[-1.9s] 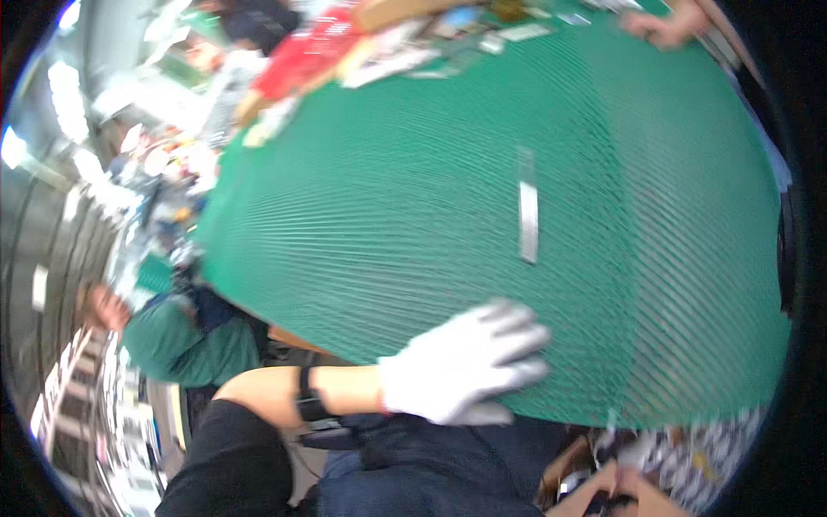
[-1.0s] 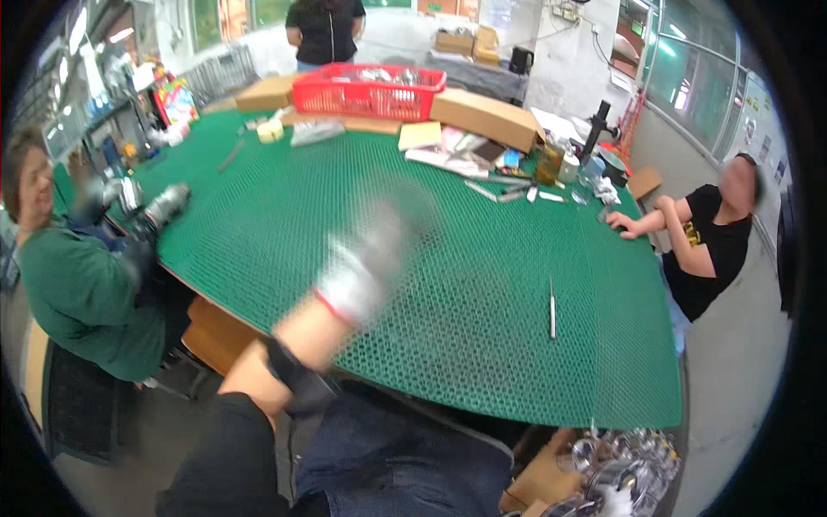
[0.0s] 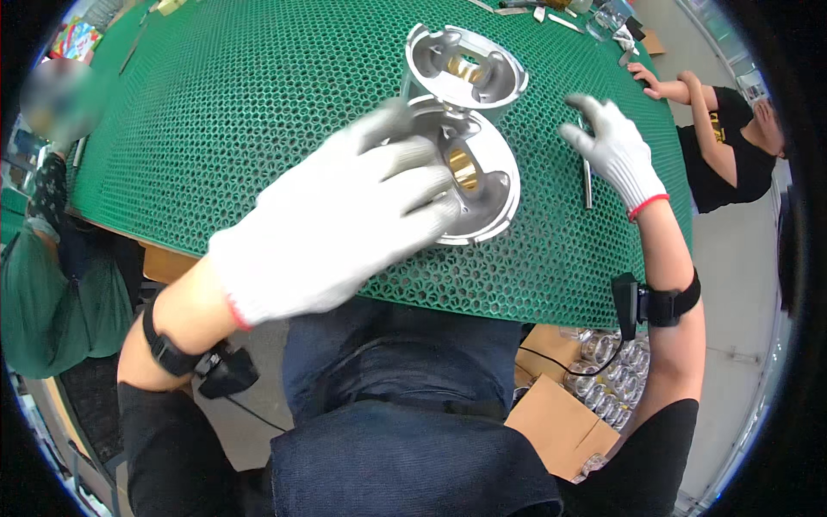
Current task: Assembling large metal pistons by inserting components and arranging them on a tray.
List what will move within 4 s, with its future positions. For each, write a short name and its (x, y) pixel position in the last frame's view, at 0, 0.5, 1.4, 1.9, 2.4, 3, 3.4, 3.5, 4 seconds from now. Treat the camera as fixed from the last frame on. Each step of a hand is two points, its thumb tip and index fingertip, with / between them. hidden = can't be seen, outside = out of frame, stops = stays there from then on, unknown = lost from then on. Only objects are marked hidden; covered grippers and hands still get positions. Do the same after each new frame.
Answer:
slim metal deburring tool: (585, 165) (630, 220) (534, 302) (515, 357) (529, 326) (546, 283) (490, 325) (538, 304) (531, 298)
large silver piston: (455, 174) (373, 204) (476, 263) (477, 250) (402, 211) (474, 282) (470, 256) (469, 244) (471, 248)
left hand: (384, 232)/(442, 204) (349, 228)/(320, 170) (525, 254)/(551, 211) (511, 219)/(550, 189) (388, 307)/(314, 172) (502, 291)/(550, 248) (523, 236)/(536, 203) (519, 222)/(535, 191) (522, 206)/(536, 184)
right hand: (565, 126)/(570, 99) (631, 186)/(623, 159) (542, 316)/(545, 299) (541, 352)/(535, 345) (526, 335)/(499, 327) (547, 301)/(537, 298) (517, 328)/(522, 320) (547, 313)/(549, 308) (540, 306)/(562, 307)

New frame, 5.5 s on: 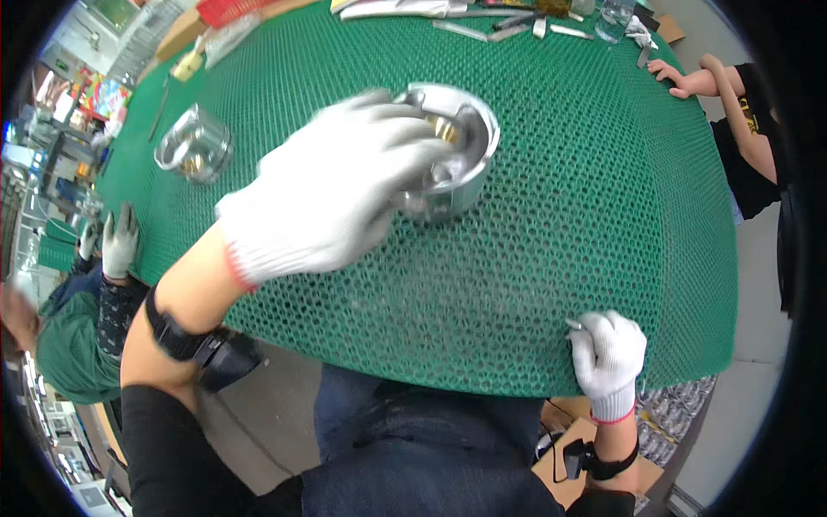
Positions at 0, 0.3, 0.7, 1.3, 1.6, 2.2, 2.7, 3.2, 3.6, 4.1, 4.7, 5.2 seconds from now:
slim metal deburring tool: (576, 326) (576, 313) (604, 298) (590, 308) (503, 380) (471, 360) (508, 400) (526, 388) (541, 376) (531, 326) (657, 502) (639, 323)
large silver piston: (442, 151) (384, 167) (334, 314) (320, 301) (416, 362) (446, 318) (412, 293) (389, 276) (462, 356) (465, 347) (441, 301) (341, 284)
left hand: (359, 183)/(414, 135) (339, 205)/(342, 167) (316, 346)/(293, 323) (305, 296)/(267, 244) (422, 354)/(443, 318) (451, 294)/(470, 249) (388, 247)/(405, 183) (331, 313)/(301, 244) (458, 346)/(487, 305) (469, 343)/(498, 286) (449, 256)/(483, 193) (315, 413)/(321, 366)
right hand: (576, 333)/(583, 326) (577, 322)/(581, 314) (600, 308)/(600, 297) (588, 315)/(592, 305) (507, 384)/(507, 380) (471, 372)/(500, 379) (506, 412)/(525, 407) (512, 441)/(493, 440) (541, 390)/(516, 397) (523, 350)/(507, 356) (612, 479)/(617, 461) (617, 314)/(621, 265)

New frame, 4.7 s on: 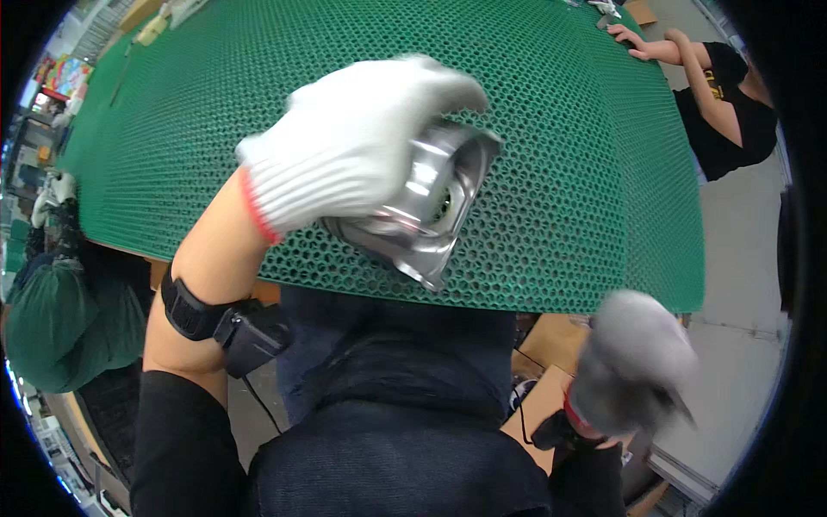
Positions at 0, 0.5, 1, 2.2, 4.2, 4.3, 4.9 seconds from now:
slim metal deburring tool: (672, 401) (610, 219) (534, 118) stops
large silver piston: (413, 200) (313, 182) (247, 123) (147, 142) stops
left hand: (420, 154)/(451, 99) (284, 335)/(291, 270) (260, 179)/(263, 130) outside/(527, 491) (529, 328)/(575, 276) (530, 328)/(576, 276) (208, 119)/(195, 93)
right hand: (616, 381)/(617, 360) (588, 206)/(585, 165) (584, 260)/(590, 219) (557, 377)/(562, 369) (581, 305)/(572, 307) (580, 307)/(572, 308) (603, 391)/(604, 376)

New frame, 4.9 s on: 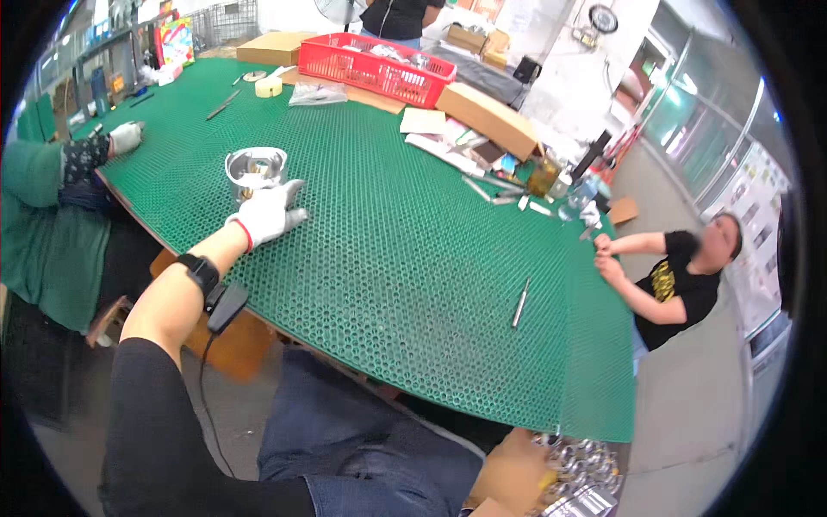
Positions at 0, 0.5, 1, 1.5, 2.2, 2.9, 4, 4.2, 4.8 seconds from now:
slim metal deburring tool: (521, 304) (521, 304) (521, 304) (522, 300) (525, 336) (527, 384) (480, 385) (479, 388) (453, 437)
large silver piston: hidden (519, 373) (432, 279) (398, 298) (355, 337) (403, 336) (468, 369) (465, 362) (461, 363)
large silver piston: hidden (540, 276) (413, 228) (480, 260) stops
large silver piston: hidden hidden (469, 241) (418, 234) stops
left hand: (306, 215)/(301, 186) (322, 306)/(343, 263) (314, 372)/(340, 324) (364, 327)/(370, 300) (335, 363)/(341, 344) (369, 360)/(396, 339) (470, 355)/(485, 330) (472, 334)/(485, 320) (474, 331)/(489, 325)
right hand: (542, 515)/(543, 506) (557, 352)/(569, 292) (454, 270)/(458, 209) (525, 313)/(529, 295) (658, 509)/(633, 516) (532, 386)/(517, 371) (482, 396)/(483, 383) (491, 398)/(486, 381) (477, 441)/(468, 435)

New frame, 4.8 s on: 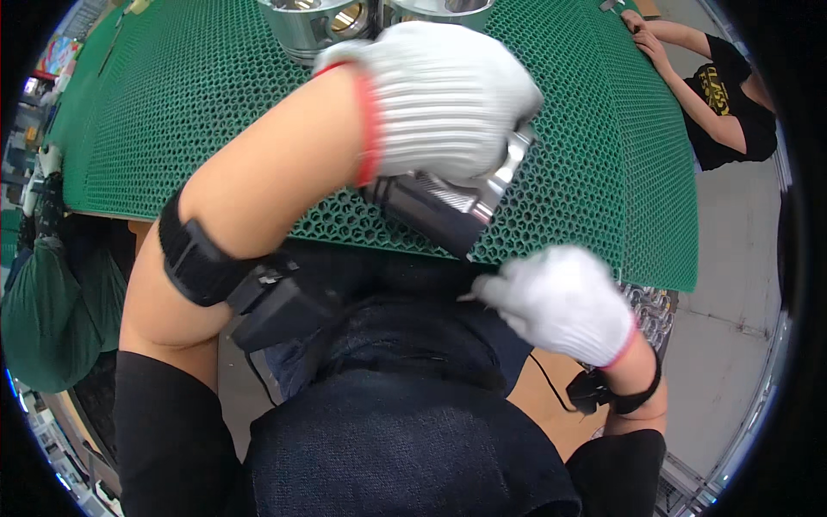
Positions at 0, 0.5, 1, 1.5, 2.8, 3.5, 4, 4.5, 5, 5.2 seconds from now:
slim metal deburring tool: (472, 297) (505, 277) (544, 247) (489, 242) hidden hidden hidden (569, 205) (491, 217) (475, 225)
large silver piston: (446, 187) (371, 126) (463, 209) (473, 201) (235, 99) (134, 61) stops
large silver piston: (439, 10) (439, 10) (439, 10) (439, 10) (439, 10) (277, 57) (270, 168) (325, 157) (450, 213) (449, 194)
left hand: (464, 123)/(489, 109) (355, 211)/(269, 81) (463, 206)/(506, 156) (489, 176)/(510, 128) (252, 164)/(256, 117) (273, 113)/(264, 84) (260, 225)/(251, 196) (303, 141)/(281, 87) (449, 208)/(472, 156) (465, 167)/(476, 130)
right hand: (507, 302)/(493, 293) (504, 296)/(478, 266) (546, 263)/(525, 270) (500, 247)/(517, 254) (556, 209)/(565, 201) (562, 216)/(568, 202) (568, 200)/(569, 187) (574, 213)/(571, 199) (497, 230)/(494, 234) (483, 232)/(498, 244)

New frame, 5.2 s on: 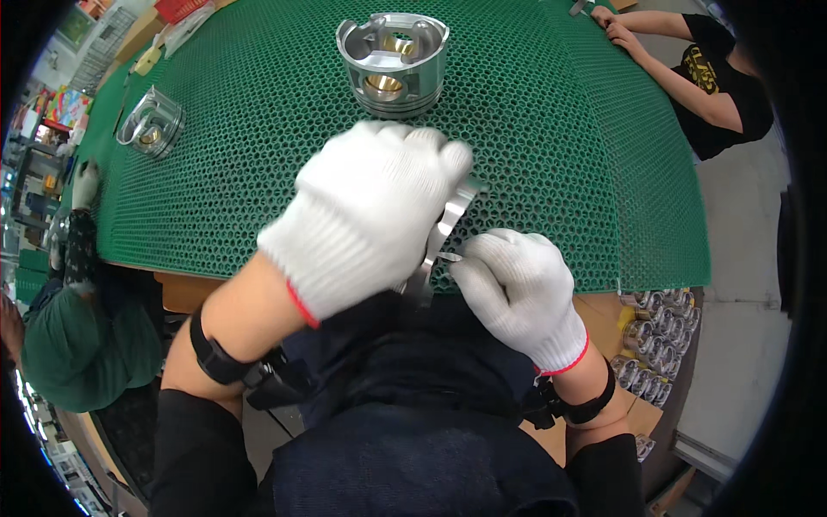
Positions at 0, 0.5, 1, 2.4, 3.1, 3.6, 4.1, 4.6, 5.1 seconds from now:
slim metal deburring tool: (452, 257) (466, 267) (512, 240) (540, 237) (520, 271) (480, 264) (546, 225) (527, 217) (521, 226)
large silver piston: (420, 233) (426, 213) (300, 203) (326, 177) (444, 251) (452, 236) (308, 194) (311, 189) (157, 84)
left hand: (430, 207)/(436, 172) (436, 163)/(449, 148) (323, 224)/(261, 165) (256, 225)/(246, 192) (439, 255)/(461, 198) (452, 198)/(475, 161) (289, 195)/(257, 115) (320, 275)/(325, 240) (260, 80)/(270, 28)
right hand: (453, 263)/(471, 272) (471, 276)/(507, 273) (509, 232)/(497, 260) (559, 212)/(520, 240) (512, 281)/(495, 282) (483, 271)/(498, 275) (545, 228)/(550, 223) (527, 223)/(535, 218) (520, 231)/(532, 230)

